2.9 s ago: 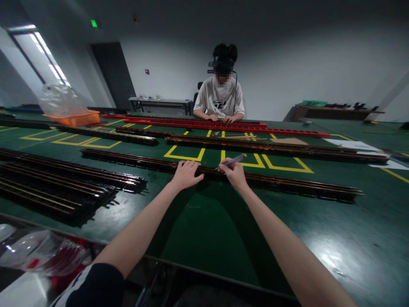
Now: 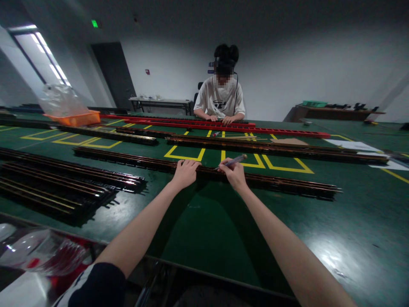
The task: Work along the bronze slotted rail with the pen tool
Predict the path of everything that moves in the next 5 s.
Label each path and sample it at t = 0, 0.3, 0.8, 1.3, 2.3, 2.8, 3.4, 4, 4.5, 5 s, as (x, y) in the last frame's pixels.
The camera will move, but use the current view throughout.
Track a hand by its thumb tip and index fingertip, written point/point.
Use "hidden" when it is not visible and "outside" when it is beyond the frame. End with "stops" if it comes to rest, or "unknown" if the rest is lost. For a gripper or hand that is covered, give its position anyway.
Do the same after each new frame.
bronze slotted rail: (196, 171) (196, 171) (196, 171) (196, 170) (197, 171) (194, 171) (190, 170) (187, 169) stops
left hand: (193, 170)/(201, 166) (193, 170)/(202, 166) (194, 170)/(202, 166) (202, 174)/(201, 166) (205, 173)/(201, 167) (203, 172)/(201, 167) (199, 171)/(202, 167) (196, 170)/(203, 166) stops

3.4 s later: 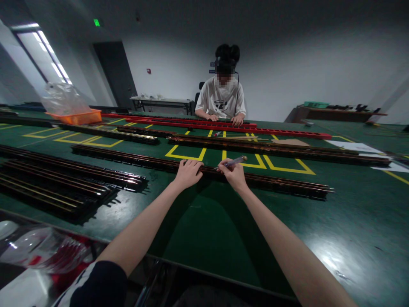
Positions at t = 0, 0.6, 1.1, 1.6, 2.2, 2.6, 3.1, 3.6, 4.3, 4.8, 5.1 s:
bronze slotted rail: (191, 170) (188, 169) (185, 169) (185, 169) (185, 169) (185, 169) (185, 169) (185, 169) (185, 169) (185, 169) (182, 168)

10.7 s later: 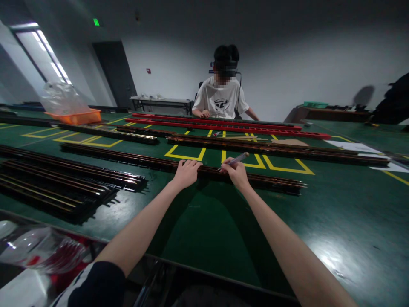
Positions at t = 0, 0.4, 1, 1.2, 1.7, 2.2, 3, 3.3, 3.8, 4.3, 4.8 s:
bronze slotted rail: (175, 167) (176, 167) (172, 167) (172, 167) (172, 167) (171, 166) (166, 166) stops
left hand: (195, 170)/(202, 165) (196, 169)/(203, 166) (192, 170)/(202, 167) (193, 170)/(202, 166) (203, 173)/(201, 166) (203, 172)/(202, 167) (198, 169)/(202, 165) stops

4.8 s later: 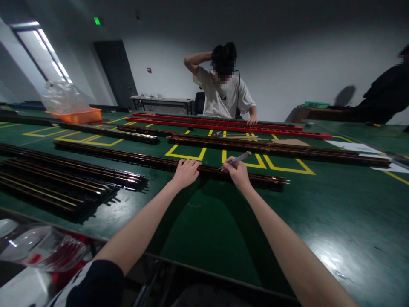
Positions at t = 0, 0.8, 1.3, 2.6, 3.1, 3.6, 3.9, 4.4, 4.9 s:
bronze slotted rail: (164, 165) (164, 165) (164, 165) (162, 164) (163, 164) (161, 164) (157, 163) (155, 162) (154, 163)
left hand: (197, 169)/(201, 165) (197, 168)/(201, 166) (196, 169)/(203, 165) (206, 172)/(201, 166) (206, 171)/(202, 167) (206, 171)/(205, 166) (202, 170)/(204, 166) (199, 169)/(203, 166) (198, 169)/(202, 166)

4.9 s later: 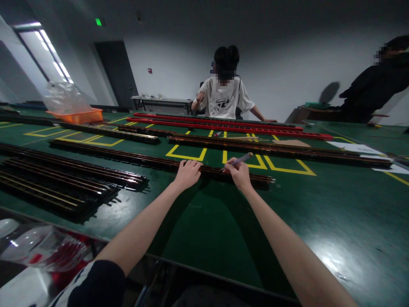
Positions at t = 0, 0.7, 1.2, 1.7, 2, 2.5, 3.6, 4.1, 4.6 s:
bronze slotted rail: (155, 163) (155, 162) (155, 162) (152, 162) (151, 162) (151, 162) (145, 160) stops
left hand: (199, 170)/(203, 166) (202, 173)/(206, 165) (209, 174)/(205, 166) (210, 174)/(204, 167) (210, 173)/(204, 167) (210, 173)/(204, 167) (203, 170)/(206, 166) (200, 170)/(206, 165) (199, 171)/(206, 165)

